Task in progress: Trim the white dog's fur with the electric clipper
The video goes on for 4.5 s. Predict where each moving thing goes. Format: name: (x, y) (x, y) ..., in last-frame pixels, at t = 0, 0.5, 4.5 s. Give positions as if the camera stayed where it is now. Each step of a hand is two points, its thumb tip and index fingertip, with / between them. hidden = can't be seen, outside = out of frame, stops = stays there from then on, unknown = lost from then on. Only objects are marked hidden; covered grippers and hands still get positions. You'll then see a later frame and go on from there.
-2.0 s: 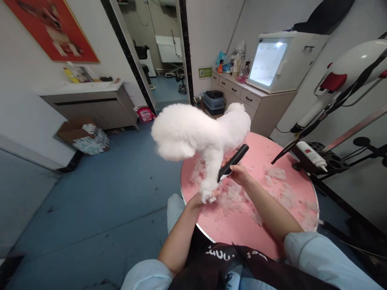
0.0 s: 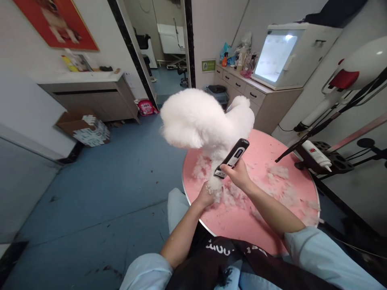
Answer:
black and white electric clipper: (232, 158) (241, 156) (238, 127)
right hand: (220, 164)/(226, 162) (226, 160)/(227, 159) (230, 139)/(233, 134)

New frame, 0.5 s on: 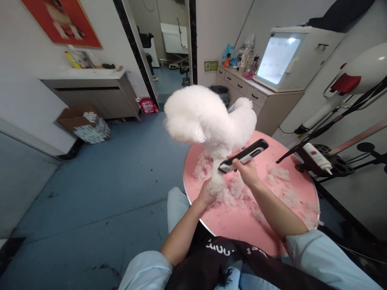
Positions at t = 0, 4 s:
black and white electric clipper: (243, 156) (240, 128)
right hand: (228, 160)/(228, 159) (232, 139)/(235, 134)

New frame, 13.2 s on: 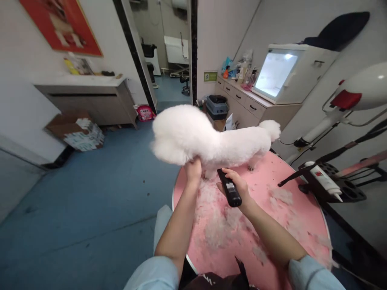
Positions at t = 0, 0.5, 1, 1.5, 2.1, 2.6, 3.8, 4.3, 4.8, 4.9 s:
black and white electric clipper: (229, 188) (211, 175) (206, 164) (205, 169) (201, 177) (201, 172) (204, 170) (204, 172) (211, 174) (216, 167)
fluffy white dog: (215, 145) (224, 141) (219, 139) (216, 140) (215, 139) (216, 140) (210, 141) stops
left hand: (198, 153)/(194, 150) (237, 131)/(231, 126) (228, 128)/(221, 129) (230, 129)/(219, 133) (229, 128)/(218, 133) (230, 129)/(220, 136) (229, 128)/(218, 135) (225, 129)/(214, 135) (227, 132)/(216, 137) (228, 132)/(217, 138)
right hand: (217, 182)/(220, 176) (211, 173)/(209, 166) (209, 163)/(206, 156) (206, 168)/(205, 161) (203, 170)/(199, 164) (204, 168)/(200, 163) (206, 168)/(203, 163) (206, 168)/(204, 164) (210, 168)/(208, 161) (212, 166)/(211, 160)

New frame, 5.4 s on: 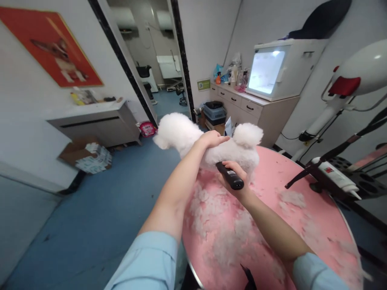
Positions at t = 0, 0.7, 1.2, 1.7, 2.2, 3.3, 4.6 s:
black and white electric clipper: (230, 176) (229, 181) (230, 184) (240, 162) (217, 150) (215, 188) (221, 193)
fluffy white dog: (210, 151) (208, 151) (207, 150) (207, 150) (202, 148) (209, 153) (208, 153)
right hand: (220, 176)/(223, 170) (222, 181)/(225, 175) (222, 182)/(226, 177) (221, 165)/(224, 159) (207, 161)/(211, 153) (216, 188)/(208, 184) (221, 188)/(214, 187)

